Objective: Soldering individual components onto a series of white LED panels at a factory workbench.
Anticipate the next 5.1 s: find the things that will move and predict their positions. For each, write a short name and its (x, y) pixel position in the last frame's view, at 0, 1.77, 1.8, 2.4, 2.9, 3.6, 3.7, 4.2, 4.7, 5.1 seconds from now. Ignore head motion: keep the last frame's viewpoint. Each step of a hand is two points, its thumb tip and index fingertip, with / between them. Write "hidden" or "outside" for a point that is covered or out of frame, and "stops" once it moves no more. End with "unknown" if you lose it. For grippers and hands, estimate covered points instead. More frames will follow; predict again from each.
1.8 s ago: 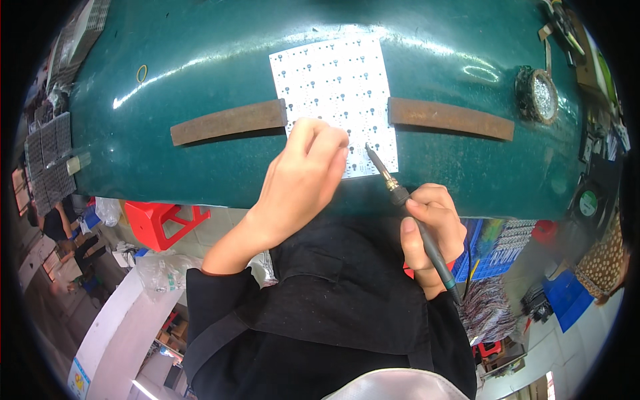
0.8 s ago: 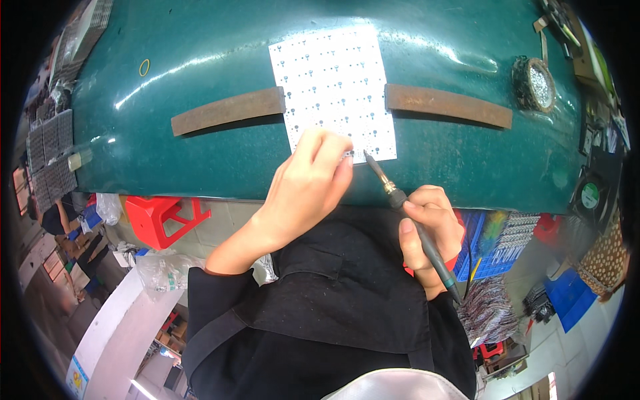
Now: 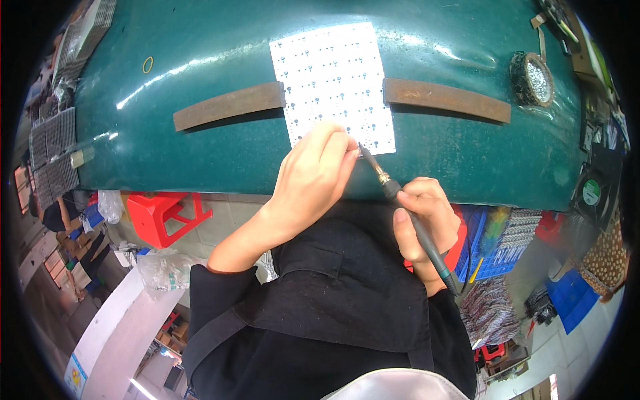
soldering iron: (407, 209) (426, 86) (426, 86) (425, 92) (425, 89) (428, 88) (427, 87) (528, 153) (430, 107) (426, 105)
thin solder wire: (356, 150) (356, 33) (356, 33) (360, 38) (359, 37) (358, 39) (359, 39) (356, 41) (362, 48) (366, 51)
left hand: (348, 153)/(349, 145) (351, 38)/(344, 31) (351, 38)/(345, 30) (353, 44)/(348, 38) (352, 45)/(349, 37) (349, 47)/(351, 38) (348, 47)/(351, 38) (344, 47)/(347, 36) (352, 54)/(352, 46) (357, 55)/(356, 49)
right hand: (396, 207)/(405, 193) (414, 86)/(419, 68) (413, 86)/(418, 68) (417, 90)/(418, 73) (413, 89)/(418, 71) (413, 85)/(419, 69) (412, 84)/(418, 67) (522, 140)/(535, 134) (418, 107)/(425, 89) (415, 105)/(421, 89)

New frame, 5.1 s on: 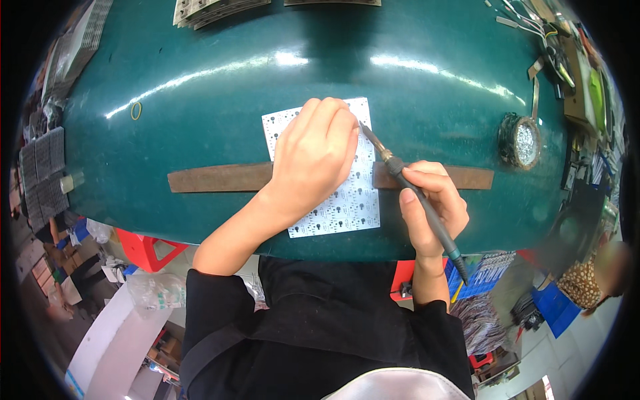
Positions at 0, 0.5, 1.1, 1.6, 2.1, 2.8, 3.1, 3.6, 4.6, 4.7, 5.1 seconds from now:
soldering iron: (411, 188) (417, 205) (409, 207) (497, 211) (480, 216) (453, 191) (472, 227) (417, 249) (416, 255) stops
thin solder wire: (358, 126) (353, 140) (360, 145) hidden hidden hidden hidden (361, 201) (358, 197) (361, 203) (363, 201)
left hand: (348, 128)/(349, 125) (344, 144)/(342, 136) (351, 147)/(351, 140) (345, 144)/(344, 137) (384, 192)/(387, 185) (371, 203)/(366, 193) (361, 209)/(358, 199) (351, 200)/(351, 200) (353, 201)/(352, 195) (353, 203)/(351, 198) (356, 202)/(354, 200)
right hand: (401, 187)/(408, 172) (410, 205)/(418, 191) (405, 207)/(408, 192) (484, 199)/(496, 189) (469, 208)/(474, 196) (431, 195)/(439, 177) (463, 217)/(471, 202) (408, 240)/(416, 232) (407, 244)/(414, 238) (406, 246)/(413, 240) (401, 244)/(407, 237)

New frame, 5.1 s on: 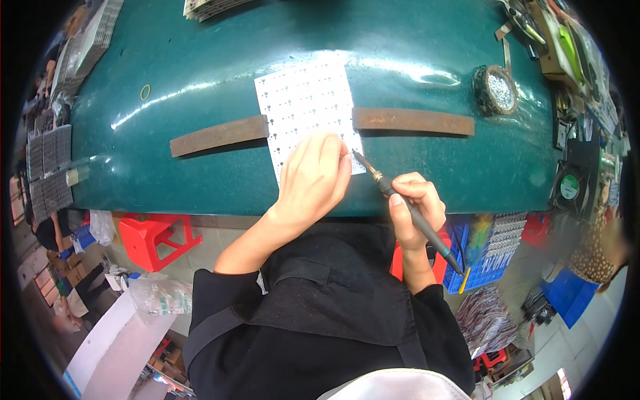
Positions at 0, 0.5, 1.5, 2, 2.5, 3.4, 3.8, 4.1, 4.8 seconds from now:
soldering iron: (404, 205) (407, 218) (498, 175) (403, 220) (495, 180) (393, 147) (410, 143) (402, 155) (402, 164)
brown metal bar: (415, 120) (415, 120) (415, 120) (415, 120) (415, 120) (423, 136) stops
thin solder wire: (350, 153) (347, 169) (352, 169) (354, 169) hidden hidden hidden (341, 108) (344, 113)
left hand: (343, 156)/(340, 151) (342, 171)/(340, 164) (343, 184)/(349, 174) (345, 174)/(346, 168) (344, 174)/(346, 170) (333, 146)/(343, 130) (326, 114)/(334, 100) (333, 112)/(331, 104) (335, 117)/(334, 110)
right hand: (392, 193)/(397, 185) (397, 207)/(403, 201) (492, 153)/(502, 146) (396, 211)/(404, 205) (486, 152)/(496, 142) (378, 165)/(376, 154) (399, 145)/(403, 122) (393, 152)/(397, 136) (392, 158)/(395, 144)

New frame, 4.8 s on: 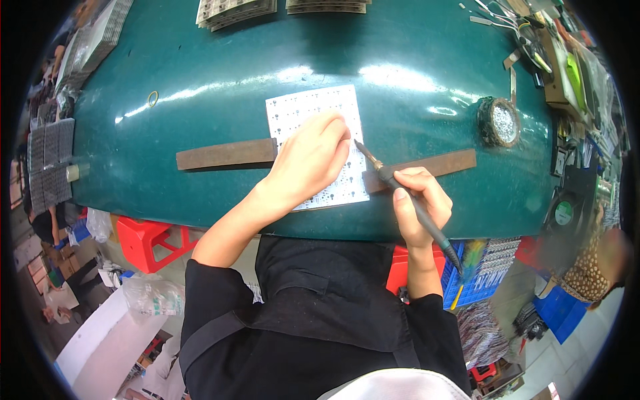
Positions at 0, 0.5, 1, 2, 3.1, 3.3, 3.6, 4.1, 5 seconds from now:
soldering iron: (404, 194) (404, 195) (406, 198) (435, 207) (500, 188) (464, 180) (439, 150) (405, 176) (468, 135)
white LED circuit panel: (319, 147) (319, 147) (319, 147) (319, 147) (319, 147) (319, 147) (319, 147) (310, 144) (340, 96)
brown metal bar: (226, 154) (226, 154) (226, 154) (226, 154) (226, 154) (226, 154) (224, 156) (206, 134) (183, 144)
brown metal bar: (423, 168) (423, 168) (423, 168) (423, 168) (423, 168) (423, 168) (443, 156) (468, 146) (468, 146)
left hand: (342, 143)/(342, 137) (337, 145)/(335, 137) (335, 152)/(334, 143) (341, 159)/(344, 153) (343, 155)/(344, 149) (340, 152)/(339, 145) (267, 147)/(255, 128) (231, 129)/(214, 112) (269, 99)/(265, 86)
right hand: (395, 188)/(398, 175) (395, 187)/(399, 176) (399, 193)/(403, 181) (428, 189)/(433, 178) (499, 170)/(508, 159) (435, 179)/(445, 171) (411, 159)/(422, 153) (360, 185)/(385, 177) (417, 119)/(444, 106)

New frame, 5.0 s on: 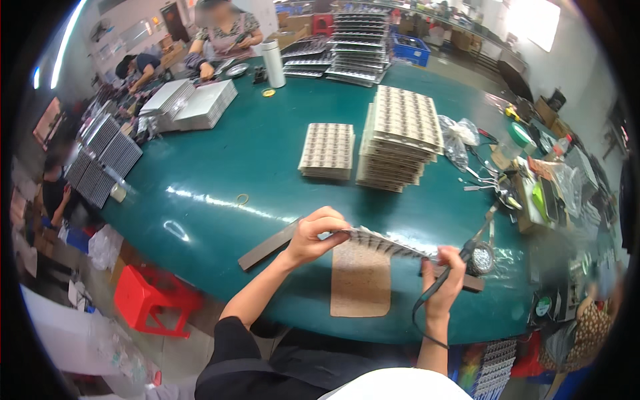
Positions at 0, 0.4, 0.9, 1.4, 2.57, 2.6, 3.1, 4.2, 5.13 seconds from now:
soldering iron: (455, 265) (444, 258) (443, 256) (437, 261) (441, 259) (441, 259) (442, 259) (447, 256) (442, 256)
white LED circuit panel: (392, 244) (388, 248) (385, 244) (380, 247) (380, 247) (380, 247) (379, 250) (384, 255) (384, 253)
left hand: (348, 238)/(352, 230) (348, 244)/(354, 241) (329, 235)/(338, 210) (340, 236)/(343, 220) (333, 230)/(339, 220) (332, 230)/(339, 220) (329, 232)/(336, 223) (337, 238)/(341, 231) (345, 246)/(355, 243)
right hand: (427, 261)/(442, 250) (428, 257)/(430, 250) (419, 256)/(430, 246) (411, 257)/(427, 248) (417, 256)/(432, 244) (416, 257)/(432, 245) (420, 258)/(431, 246) (428, 257)/(438, 245) (422, 269)/(434, 245)

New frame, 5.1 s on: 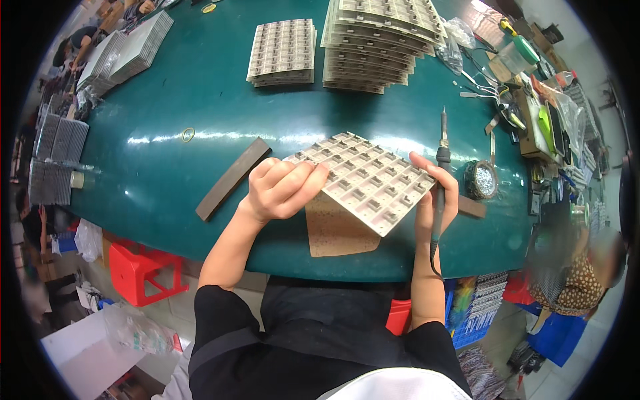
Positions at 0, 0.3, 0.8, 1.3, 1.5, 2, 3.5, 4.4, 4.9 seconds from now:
soldering iron: (442, 180) (441, 176) (452, 160) (453, 156) (454, 156) (451, 157) (439, 167) (439, 204) (403, 175)
white LED circuit panel: (365, 180) (370, 179) (385, 186) (394, 181) (394, 182) (385, 181) (378, 232) (348, 240) (339, 220)
left hand: (313, 170)/(324, 166) (324, 180)/(329, 173) (316, 177)/(309, 171) (283, 167)/(283, 164) (276, 161)/(277, 159) (264, 156)/(270, 153) (338, 181)/(363, 161) (359, 186)/(367, 178) (348, 210)/(365, 188)
right hand: (418, 196)/(431, 163) (428, 189)/(431, 164) (449, 187)/(444, 164) (449, 180)/(453, 161) (451, 179)/(454, 161) (447, 181)/(447, 162) (453, 202)/(438, 180) (405, 245)/(420, 207) (369, 185)/(383, 155)

